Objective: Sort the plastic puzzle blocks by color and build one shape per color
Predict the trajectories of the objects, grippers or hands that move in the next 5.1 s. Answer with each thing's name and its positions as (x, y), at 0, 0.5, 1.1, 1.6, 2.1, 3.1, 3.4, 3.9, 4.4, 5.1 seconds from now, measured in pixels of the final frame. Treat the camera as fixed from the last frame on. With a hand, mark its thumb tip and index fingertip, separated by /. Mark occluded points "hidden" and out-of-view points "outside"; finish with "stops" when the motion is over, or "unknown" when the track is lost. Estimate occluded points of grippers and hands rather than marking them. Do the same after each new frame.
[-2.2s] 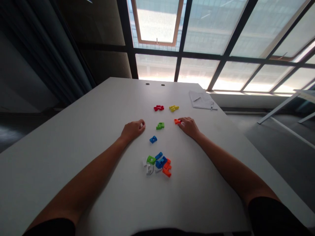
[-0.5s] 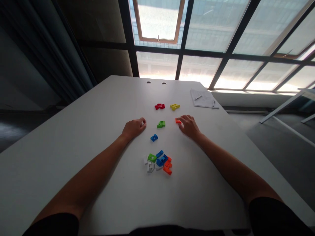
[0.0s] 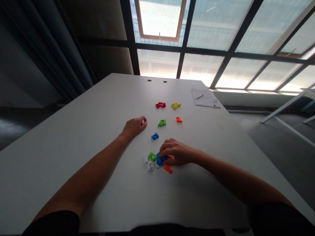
blue puzzle block: (160, 161) (162, 159) (164, 162) (171, 131) (192, 118) (189, 107) stops
blue puzzle block with hole: (155, 136) (155, 136) (155, 136) (155, 136) (155, 136) (155, 136) (155, 136) (155, 137) (194, 122) (193, 107)
right hand: (163, 164)/(159, 160) (164, 156)/(161, 155) (163, 165)/(158, 162) (174, 133)/(174, 132) (195, 121)/(194, 119) (192, 107)/(189, 106) (192, 106)/(188, 103) (159, 139)/(154, 139) (194, 125)/(194, 124) (192, 109)/(194, 107)

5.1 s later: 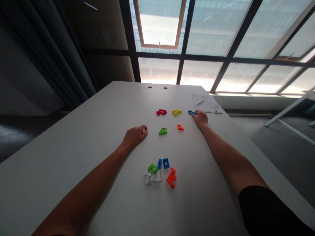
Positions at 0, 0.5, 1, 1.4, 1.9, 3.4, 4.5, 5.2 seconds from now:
blue puzzle block with hole: (166, 163) (166, 163) (166, 163) (166, 163) (166, 163) (195, 127) (188, 114) (188, 113)
right hand: (193, 115)/(195, 113) (189, 112)/(196, 110) (190, 115)/(197, 110) (187, 131)/(185, 130) (166, 158)/(164, 156) (192, 129)/(193, 127) (186, 119)/(187, 117) (192, 117)/(196, 112)

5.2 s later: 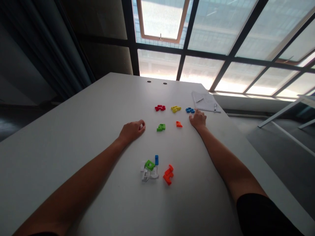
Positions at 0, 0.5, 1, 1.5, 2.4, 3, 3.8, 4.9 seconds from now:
narrow blue puzzle block: (157, 160) (157, 160) (157, 160) (162, 153) (195, 117) (192, 113) stops
right hand: (191, 114)/(195, 110) (191, 115)/(195, 110) (183, 130)/(181, 128) (169, 151)/(162, 154) (198, 121)/(195, 116) (193, 114)/(191, 112) (195, 114)/(194, 109) (192, 115)/(188, 109)

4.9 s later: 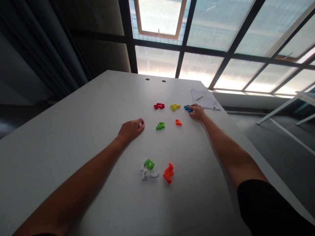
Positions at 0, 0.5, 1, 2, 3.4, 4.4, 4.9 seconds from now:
orange puzzle block: (171, 167) (171, 167) (171, 167) (170, 149) (175, 127) (176, 123) (176, 123)
orange T-shaped puzzle block: (168, 176) (168, 176) (168, 176) (168, 176) (168, 176) (168, 176) (176, 150)
right hand: (191, 113)/(187, 107) (189, 112)/(187, 108) (191, 111)/(190, 105) (173, 151)/(171, 150) (177, 134)/(173, 130) (172, 155)/(168, 154) (178, 149)/(174, 150)

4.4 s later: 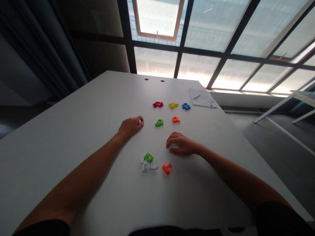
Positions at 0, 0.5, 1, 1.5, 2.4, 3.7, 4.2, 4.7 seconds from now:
orange T-shaped puzzle block: (167, 169) (174, 145) (187, 121) (185, 118) (179, 119) stops
green puzzle block with hole: (149, 157) (149, 157) (149, 157) (149, 157) (149, 157) (156, 147) (165, 129) (164, 127)
left hand: (143, 123)/(142, 122) (143, 123)/(142, 122) (143, 123)/(142, 122) (143, 123)/(142, 122) (143, 123)/(142, 122) (143, 123)/(142, 122) (143, 123)/(142, 122) (156, 126)/(154, 123)
right hand: (170, 149)/(167, 149) (176, 144)/(172, 145) (187, 124)/(188, 120) (187, 120)/(184, 119) (179, 122)/(178, 119) (157, 152)/(156, 150) (166, 131)/(163, 131) (167, 129)/(162, 127)

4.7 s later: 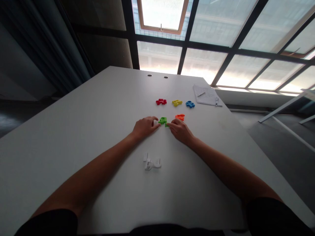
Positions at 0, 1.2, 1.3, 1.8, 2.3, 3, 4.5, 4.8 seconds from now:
white puzzle block: (157, 164) (157, 164) (157, 165) (190, 129) (200, 121) stops
white puzzle block: (148, 166) (148, 166) (148, 166) (148, 166) (148, 166) (148, 166) (164, 150) (188, 133)
left hand: (159, 124)/(157, 121) (158, 125)/(157, 120) (158, 125)/(157, 120) (157, 125)/(157, 120) (153, 123)/(154, 120) (145, 120)/(146, 118) stops
right hand: (171, 127)/(165, 126) (157, 167)/(157, 163) (157, 169)/(157, 164) (192, 133)/(186, 128) (203, 119)/(198, 110) (201, 118)/(198, 116) (166, 153)/(165, 151) (189, 137)/(186, 134)

